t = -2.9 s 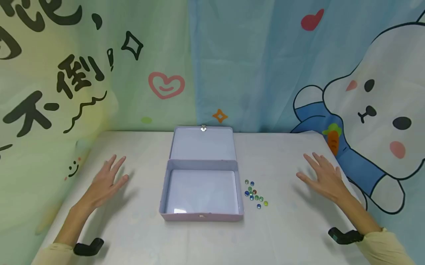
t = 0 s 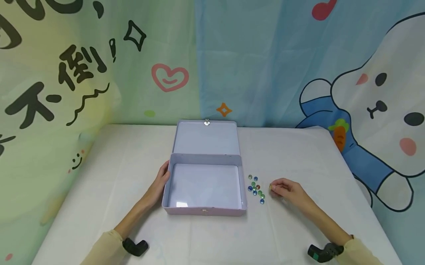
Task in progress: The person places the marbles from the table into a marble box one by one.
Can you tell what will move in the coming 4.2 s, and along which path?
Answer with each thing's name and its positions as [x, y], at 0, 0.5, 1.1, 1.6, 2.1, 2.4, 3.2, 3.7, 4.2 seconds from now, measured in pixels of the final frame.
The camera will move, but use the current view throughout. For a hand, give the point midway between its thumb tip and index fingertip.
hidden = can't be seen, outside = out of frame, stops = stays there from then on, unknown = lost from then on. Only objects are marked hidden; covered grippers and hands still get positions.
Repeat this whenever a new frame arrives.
yellow-green glass marble: [271, 187] [246, 173] [210, 163] [189, 169] [178, 178] [185, 180] [208, 185] stops
right hand: [274, 185] [251, 172] [215, 164] [195, 169] [184, 178] [186, 178] [192, 174] [250, 170] [270, 194]

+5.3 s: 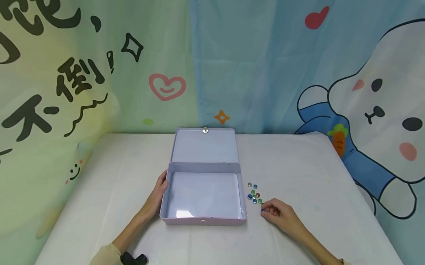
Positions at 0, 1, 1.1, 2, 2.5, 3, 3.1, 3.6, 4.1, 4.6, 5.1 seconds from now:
blue glass marble: [262, 211] [267, 205] [266, 203] [213, 176] [186, 181] [179, 189] [179, 190] [192, 199] [215, 214] stops
right hand: [265, 208] [270, 202] [270, 201] [221, 176] [195, 181] [186, 185] [186, 186] [186, 187] [193, 180] [231, 172] [270, 191]

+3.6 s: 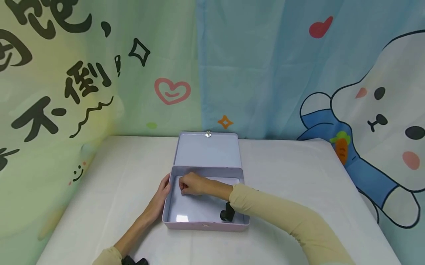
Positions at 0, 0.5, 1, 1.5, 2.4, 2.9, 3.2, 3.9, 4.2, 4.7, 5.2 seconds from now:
blue glass marble: [194, 191] [204, 188] stops
teal-green glass marble: [265, 211] [265, 211] [265, 211] [265, 211] [265, 210] [266, 210] [266, 210] [267, 210] [263, 200] [226, 174] [192, 178]
right hand: [188, 191] [195, 183] [235, 176] [272, 197] [270, 208] [270, 209] [270, 210] [271, 208] [267, 197] [230, 174] [199, 178]

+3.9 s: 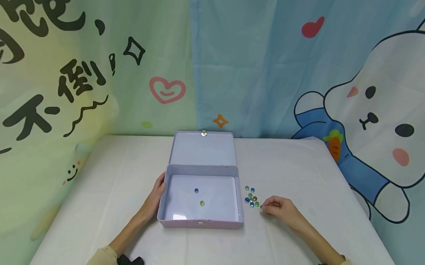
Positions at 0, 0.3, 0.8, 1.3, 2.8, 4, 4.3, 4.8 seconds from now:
teal-green glass marble: [262, 207] [257, 197] [218, 172] [184, 176] [205, 207] stops
right hand: [266, 205] [262, 194] [225, 172] [194, 177] [190, 181] [270, 199] [265, 202] [261, 202]

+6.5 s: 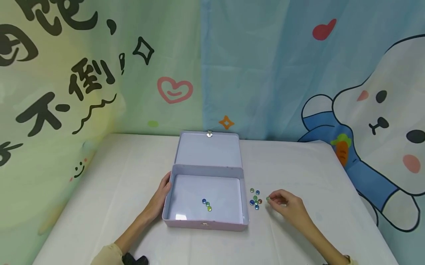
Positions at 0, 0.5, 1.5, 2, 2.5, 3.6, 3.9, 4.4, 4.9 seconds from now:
green glass marble: [268, 199] [258, 189] [206, 167] [188, 183] [186, 190] [218, 202] stops
right hand: [272, 198] [262, 188] [212, 169] [195, 185] [192, 188] [204, 181] [233, 181] [269, 205] [262, 206]

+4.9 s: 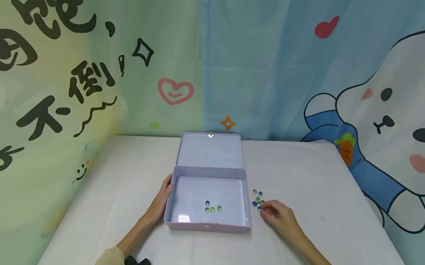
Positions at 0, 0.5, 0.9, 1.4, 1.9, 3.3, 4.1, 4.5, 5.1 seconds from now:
blue glass marble: [260, 208] [259, 208] [259, 209] [259, 209] [263, 205] [185, 187] [187, 197] [186, 195] [198, 197]
right hand: [265, 208] [264, 208] [263, 208] [263, 208] [267, 204] [192, 186] [193, 194] [192, 191] [208, 174]

